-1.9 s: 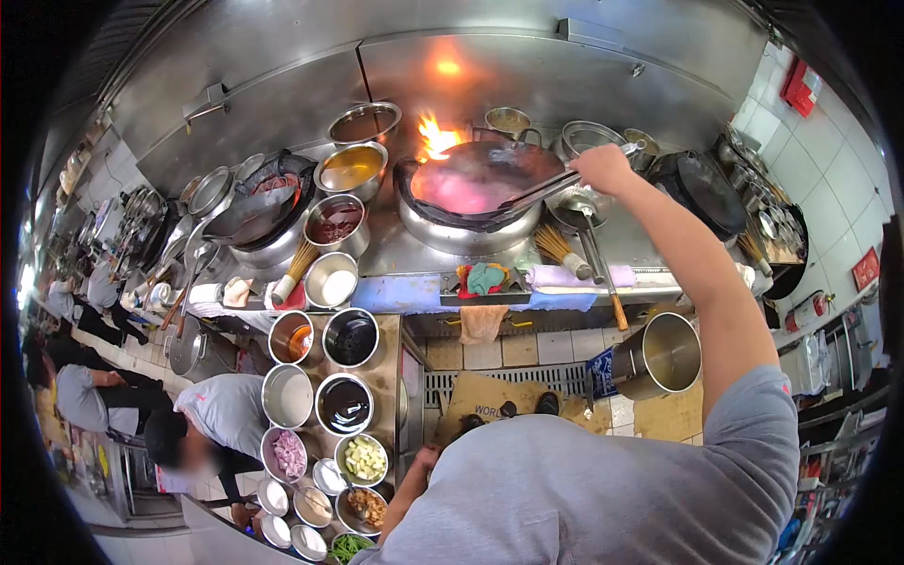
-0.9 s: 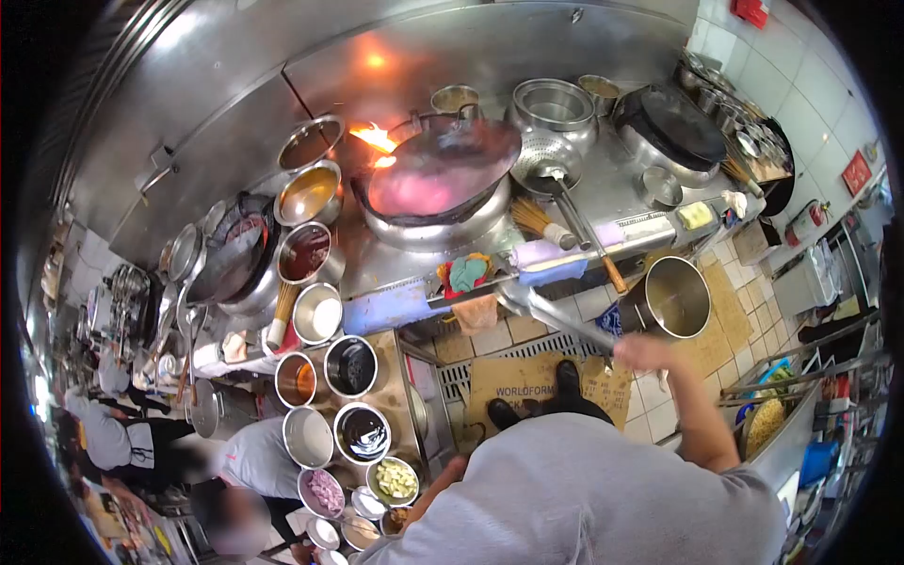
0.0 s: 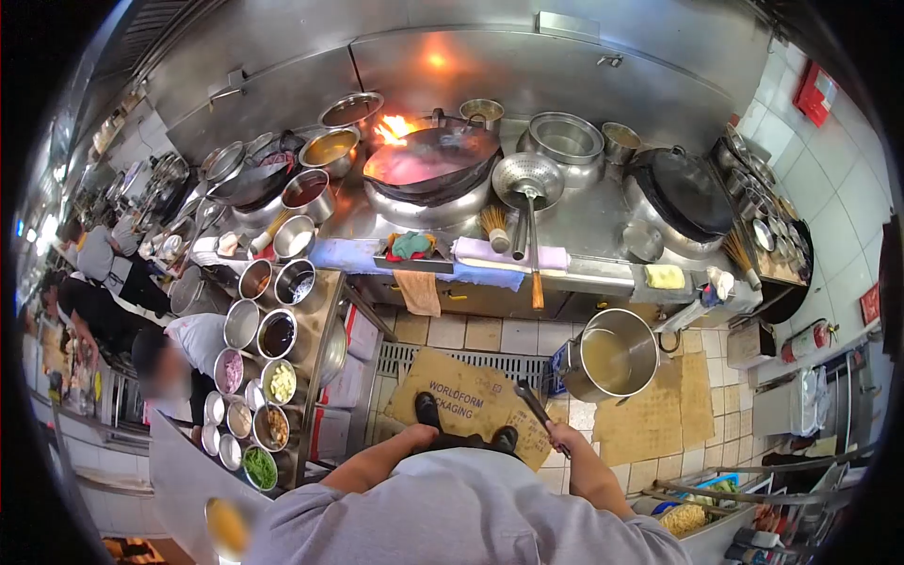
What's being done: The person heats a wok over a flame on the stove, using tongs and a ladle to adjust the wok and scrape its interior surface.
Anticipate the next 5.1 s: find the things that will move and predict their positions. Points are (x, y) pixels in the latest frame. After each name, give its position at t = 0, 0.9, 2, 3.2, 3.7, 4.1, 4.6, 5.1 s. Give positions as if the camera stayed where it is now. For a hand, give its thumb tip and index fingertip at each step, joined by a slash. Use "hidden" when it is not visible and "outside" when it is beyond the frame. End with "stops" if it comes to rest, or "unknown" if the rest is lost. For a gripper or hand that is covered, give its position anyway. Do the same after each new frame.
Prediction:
long metal tongs: (542, 415) (522, 445) (521, 461) stops
left hand: (431, 433)/(432, 433) (401, 471)/(398, 469) (394, 466)/(392, 465) (398, 461)/(396, 459) stops
right hand: (546, 419)/(550, 435) (529, 454)/(534, 465) (524, 463)/(531, 481) stops

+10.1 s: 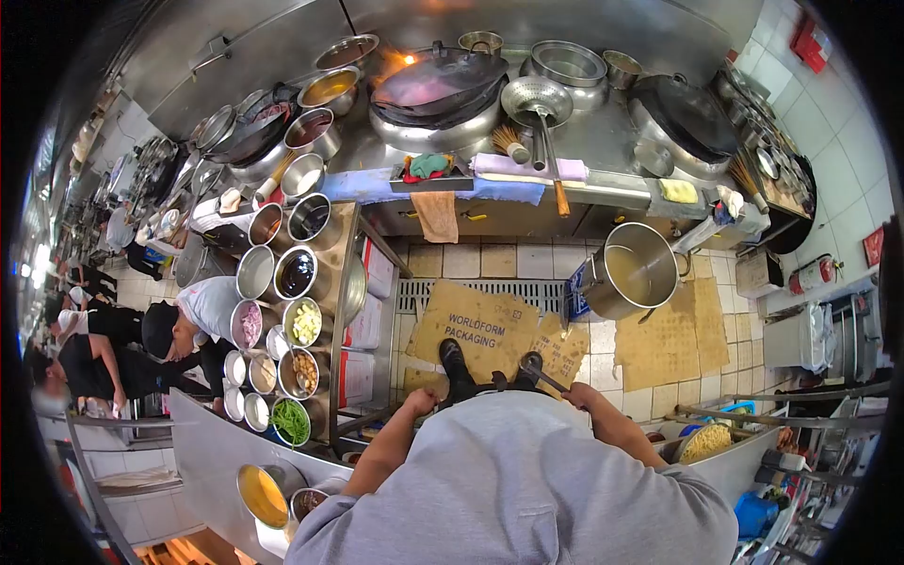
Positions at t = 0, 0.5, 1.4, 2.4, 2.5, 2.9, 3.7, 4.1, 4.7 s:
large black wok: (438, 79) (438, 79) (423, 81) (430, 65) (431, 64) (434, 56) (403, 51) (387, 56) (398, 58)
long metal tongs: (555, 384) (499, 249) (476, 106) (503, 79) (507, 78) (528, 73) (435, 94) (430, 85) (384, 141)
left hand: (438, 395)/(436, 396) (437, 400)/(437, 401) (411, 359)/(413, 362) (426, 317)/(428, 319) (428, 314)/(431, 317) (448, 299)/(447, 303) (407, 172)/(416, 173) (387, 206)/(397, 207) (403, 157)/(420, 163)
right hand: (560, 392)/(574, 400) (536, 276)/(547, 263) (502, 101)/(504, 95) (519, 74)/(522, 74) (524, 72)/(526, 72) (551, 77)/(543, 64) (440, 107)/(445, 97) (444, 82)/(449, 82) (405, 172)/(417, 151)

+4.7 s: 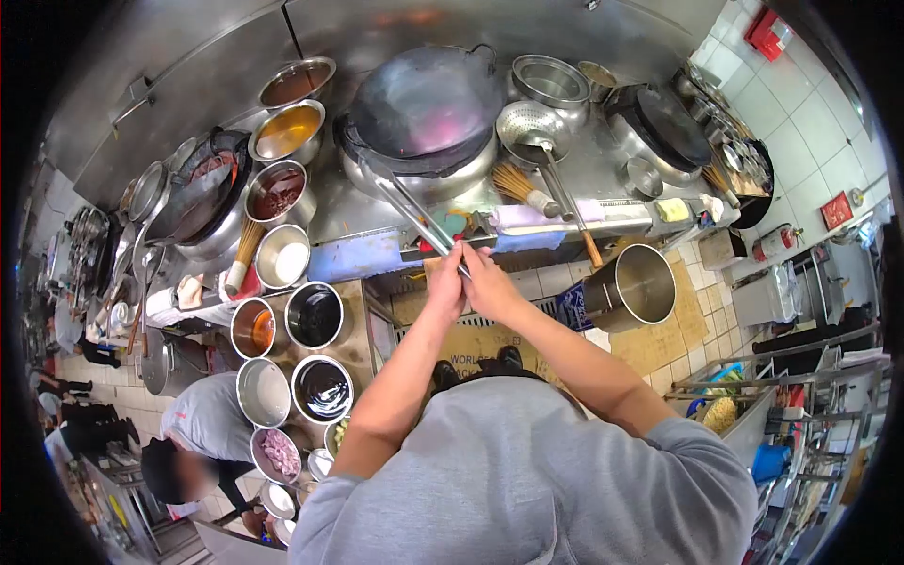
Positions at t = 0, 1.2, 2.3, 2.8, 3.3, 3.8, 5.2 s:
long metal tongs: (424, 223) (365, 167) hidden hidden hidden (353, 162) (389, 170)
steel ladle with wooden grip: (568, 198) (473, 181) (477, 117) (471, 130) (455, 157) (472, 181) (492, 135)
left hand: (456, 244)/(473, 247) (362, 173)/(352, 177) (351, 175)/(346, 175) (340, 174)/(339, 173) (336, 174)/(336, 173) (344, 171)/(336, 172) (379, 178)/(375, 182)
right hand: (466, 265)/(474, 236) (500, 201)/(501, 190) (518, 165)/(515, 159) (513, 161)/(510, 158) (489, 186)/(489, 186) (512, 199)/(511, 191) (538, 171)/(533, 157)

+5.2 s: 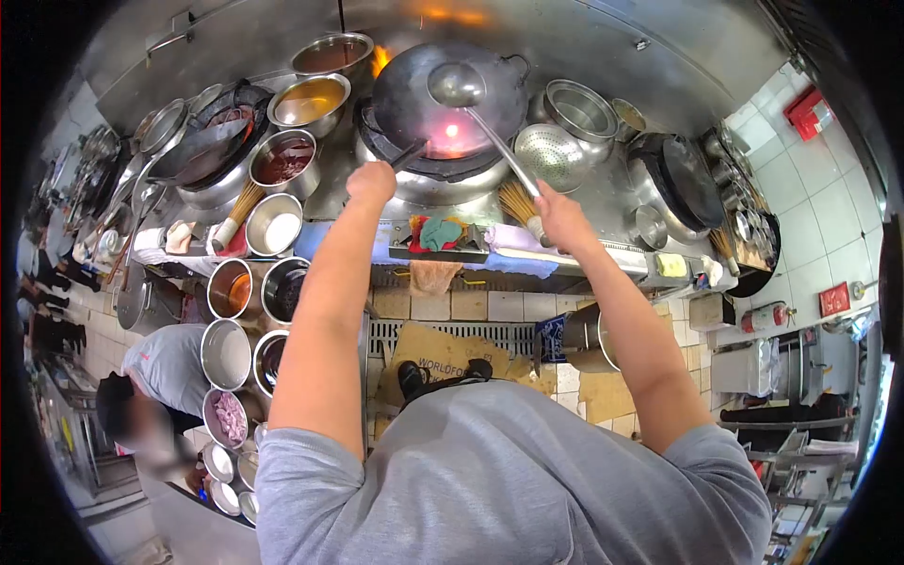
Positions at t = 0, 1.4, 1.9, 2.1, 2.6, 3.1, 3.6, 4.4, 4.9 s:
large black wok: (449, 102) (466, 97) (466, 97) (466, 97) (466, 97) (460, 94) (454, 123) stops
long metal tongs: (395, 164) (392, 182) (518, 248) (529, 239) (586, 125) (563, 91) (570, 207) (529, 243) (552, 171)
steel ladle with wooden grip: (506, 153) (562, 186) (568, 216) (571, 230) stops
left hand: (383, 170)/(379, 173) (390, 203)/(396, 216) (525, 263)/(529, 261) (552, 262)/(548, 258) (439, 381)/(432, 383) (418, 476)/(418, 478) (388, 427)/(388, 428) (392, 440)/(388, 435) (394, 412)/(393, 411)
right hand: (542, 198)/(541, 183) (608, 254)/(610, 245) (587, 272)/(599, 260) (580, 269)/(587, 245) (605, 155)/(611, 156) (577, 110)/(584, 110) (591, 248)/(594, 247) (545, 273)/(552, 269) (594, 185)/(598, 159)

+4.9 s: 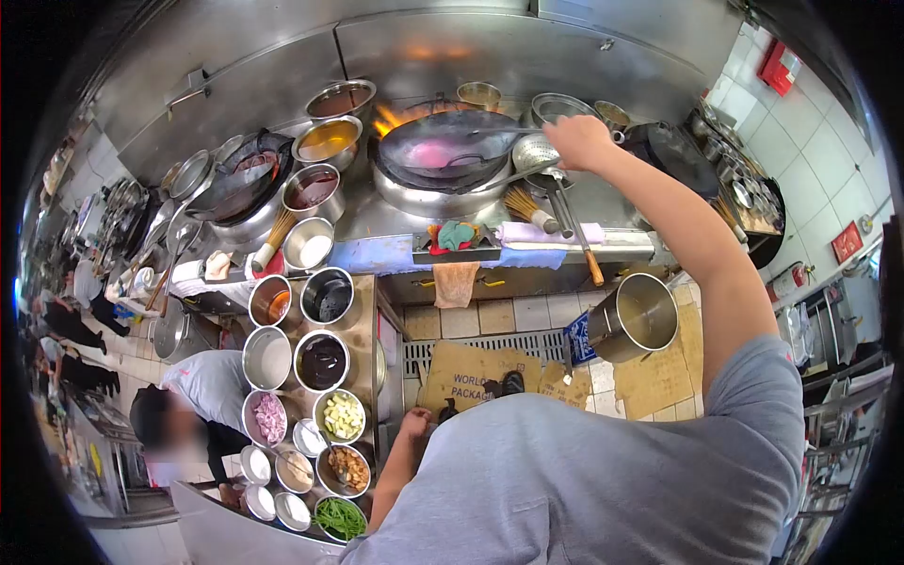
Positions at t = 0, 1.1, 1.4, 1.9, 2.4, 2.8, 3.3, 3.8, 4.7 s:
long metal tongs: (528, 150) (513, 165) (531, 174) (547, 164) (549, 334) (576, 420) (551, 423) (556, 435) (543, 424)
left hand: (430, 410)/(430, 410) (437, 425)/(436, 423) (438, 424)/(432, 424) (441, 417)/(439, 420) (417, 389)/(448, 380) outside outside unknown
right hand: (564, 154)/(562, 133) (540, 171)/(543, 158) (563, 179)/(560, 162) (592, 180)/(591, 152) (572, 372)/(576, 373) (578, 439)/(576, 450) (560, 441)/(560, 448) (565, 451)/(568, 457) (554, 442)/(557, 446)

